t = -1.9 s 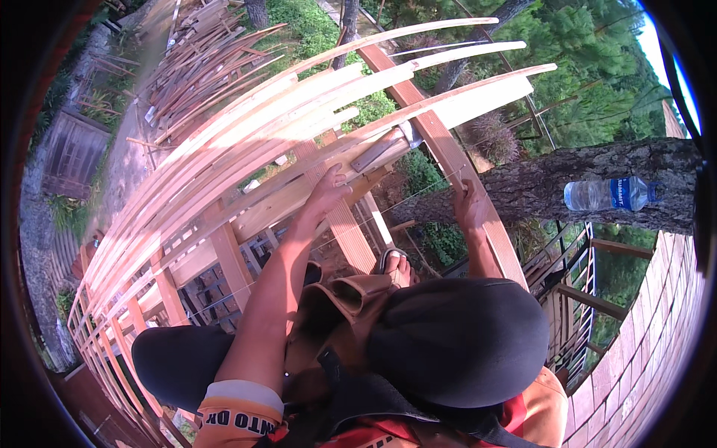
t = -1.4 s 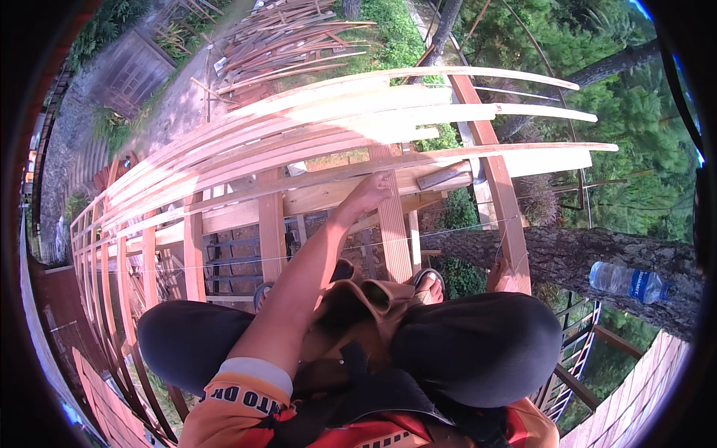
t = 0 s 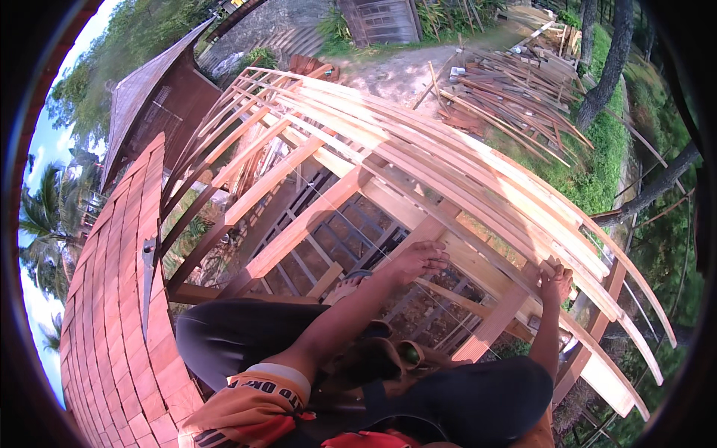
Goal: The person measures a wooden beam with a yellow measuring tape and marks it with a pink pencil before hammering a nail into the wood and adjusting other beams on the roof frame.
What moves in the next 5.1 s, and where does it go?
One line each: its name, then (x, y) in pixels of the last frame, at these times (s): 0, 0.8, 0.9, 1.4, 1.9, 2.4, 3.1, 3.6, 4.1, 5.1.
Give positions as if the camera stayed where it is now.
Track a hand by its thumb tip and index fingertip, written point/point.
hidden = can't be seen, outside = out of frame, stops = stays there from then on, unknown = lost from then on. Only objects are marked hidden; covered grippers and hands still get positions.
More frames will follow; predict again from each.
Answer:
long thin wooden batten: (420, 181) (471, 199) (476, 198) (478, 204) (473, 194) (361, 203) (297, 162) (431, 198) (461, 238) (483, 285)
left hand: (438, 250)/(444, 247) (444, 256)/(451, 258) (442, 256)/(448, 257) (432, 266)/(439, 268) (420, 197)/(461, 210) (316, 168)/(348, 151) (283, 132)/(310, 120) (392, 163)/(408, 163) (477, 250)/(467, 235) (509, 334)/(526, 311)
right hand: (545, 275)/(558, 266) (560, 291)/(571, 287) (567, 288)/(576, 285) (567, 297)/(575, 298) (626, 351)/(625, 333) (515, 412)/(520, 400) (514, 390)/(508, 373) (494, 318)/(505, 285) (586, 354)/(577, 333) (521, 341)/(546, 331)

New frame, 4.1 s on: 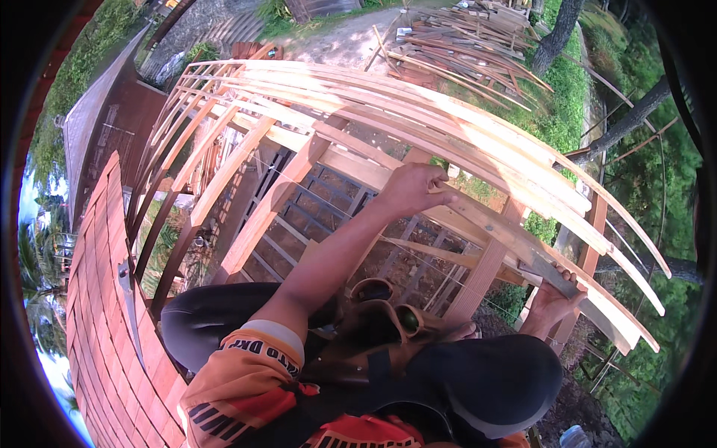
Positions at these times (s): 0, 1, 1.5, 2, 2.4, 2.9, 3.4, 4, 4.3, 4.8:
long thin wooden batten: (439, 190) (473, 236) (453, 233) (518, 280) (519, 292) (506, 293) (514, 302) (437, 263) (481, 272) (503, 307)
left hand: (457, 201)/(444, 187) (505, 283)/(517, 257) (428, 232)/(418, 211) (417, 229)/(424, 215) (440, 249)/(446, 237) (438, 257)/(441, 245) (442, 267)/(444, 254) (452, 275)/(451, 263) (470, 275)/(471, 265) (432, 240)/(421, 236)
right hand: (588, 292)/(575, 273) (519, 288)/(542, 274) (532, 301)/(548, 294) (519, 291)/(528, 283) (532, 311)/(540, 305) (504, 300)/(515, 294) (510, 307)/(521, 300) (518, 316)/(526, 307) (526, 314)/(536, 308) (502, 309)/(509, 307)

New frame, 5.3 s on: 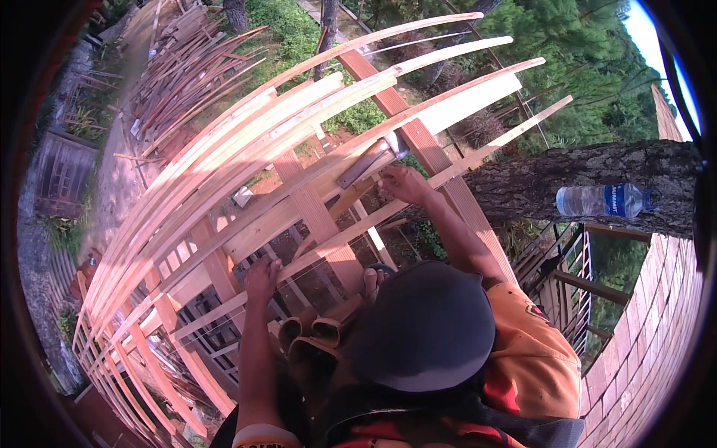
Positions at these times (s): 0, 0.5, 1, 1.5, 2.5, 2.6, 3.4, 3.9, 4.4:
long thin wooden batten: (347, 235) (272, 280) stops
hatchet with wooden handle: (369, 160) (378, 148) (380, 159) (390, 162) (386, 171) (383, 172) (388, 168) (384, 169) (393, 166)
left hand: (278, 262)/(272, 264) (212, 307)/(202, 305) (359, 368)/(360, 360) (339, 349)/(341, 333) (263, 352)/(272, 362) (269, 352)/(275, 363) (330, 370)/(327, 369) (350, 356)/(351, 345) (358, 352)/(360, 341)
right hand: (382, 185)/(380, 177) (358, 161)/(365, 150) (366, 161)/(370, 144) (374, 163)/(373, 152) stops

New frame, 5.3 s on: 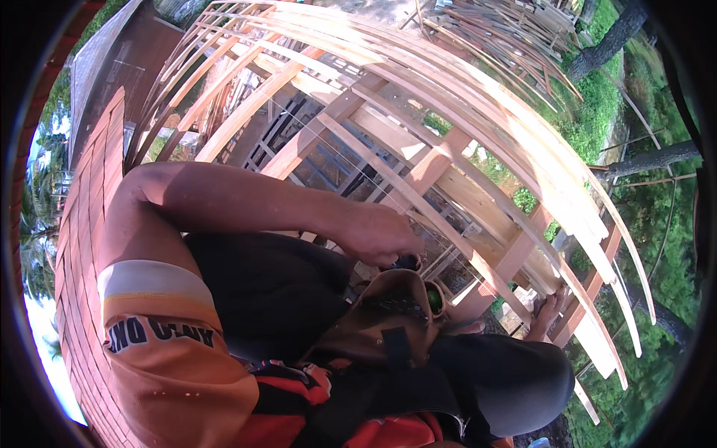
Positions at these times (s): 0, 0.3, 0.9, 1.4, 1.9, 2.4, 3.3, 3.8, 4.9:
long thin wooden batten: (457, 239) (436, 224) (411, 203) (397, 196) (387, 185) (384, 183) (389, 185) (378, 176) (372, 171)
hatchet with wooden handle: (546, 310) (543, 303) (531, 221) (422, 183) (420, 182) (416, 181) (330, 108) (326, 114) (335, 108)
left hand: (394, 259)/(396, 248) (338, 124)/(337, 122) (352, 146)/(351, 145) (350, 150)/(349, 147) (314, 129)/(316, 132) (314, 121)/(310, 122) (322, 125)/(318, 127) (321, 126)/(316, 122) (319, 133)/(307, 111)
right hand: (550, 294)/(559, 288) (544, 294)/(558, 290) (538, 271)/(546, 249) (414, 212)/(431, 197) (412, 210)/(428, 196) (414, 212)/(428, 196) (339, 136)/(341, 117) (336, 139)/(337, 121) (341, 133)/(345, 119)

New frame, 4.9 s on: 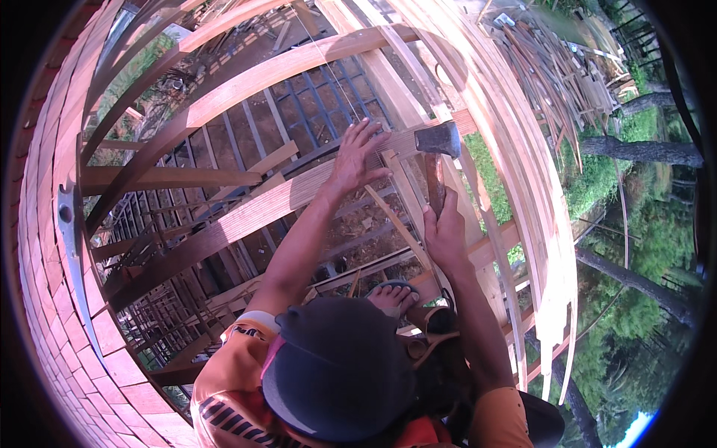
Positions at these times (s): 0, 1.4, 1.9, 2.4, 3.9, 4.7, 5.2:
hatchet with wooden handle: (436, 167) (539, 156) (570, 150) (575, 158) (448, 168) (447, 227) (457, 214)
left hand: (386, 166)/(386, 130) (382, 165)/(390, 150) unknown
right hand: (430, 205)/(441, 188) (478, 169)/(494, 164) (505, 150)/(523, 153) (508, 155)/(525, 150) (430, 204)/(440, 201) (434, 253)/(444, 247) (447, 239)/(452, 234)

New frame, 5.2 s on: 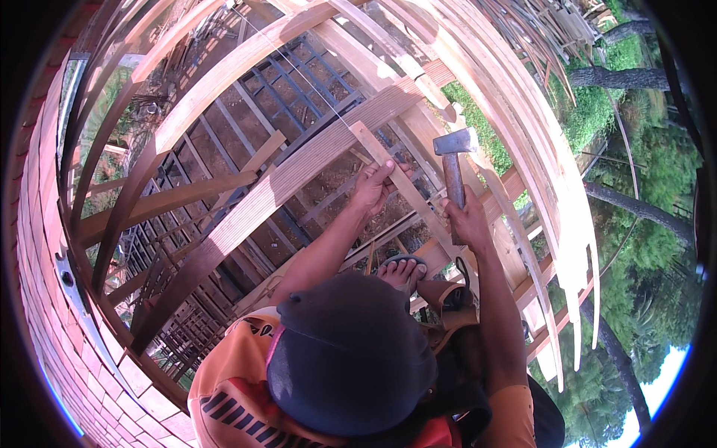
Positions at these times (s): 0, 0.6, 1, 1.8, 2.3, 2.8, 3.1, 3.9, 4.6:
long thin wooden batten: (441, 233) (444, 232) (464, 266) (461, 267) (463, 265) (463, 262) (464, 261) (460, 253) (454, 249)
hatchet with wooden handle: (454, 172) (450, 174) (426, 189) (472, 243) (479, 250) stops
left hand: (391, 158)/(400, 163) (392, 157)/(397, 162) (372, 150)/(375, 152) (369, 144)/(373, 149) (378, 151)/(381, 154) (383, 156)/(384, 158) stops
right hand: (448, 202)/(453, 195) (445, 207)/(452, 193) (422, 234)/(433, 225) (461, 273)/(473, 267) (468, 279)/(477, 271) (471, 279)/(480, 266) stops

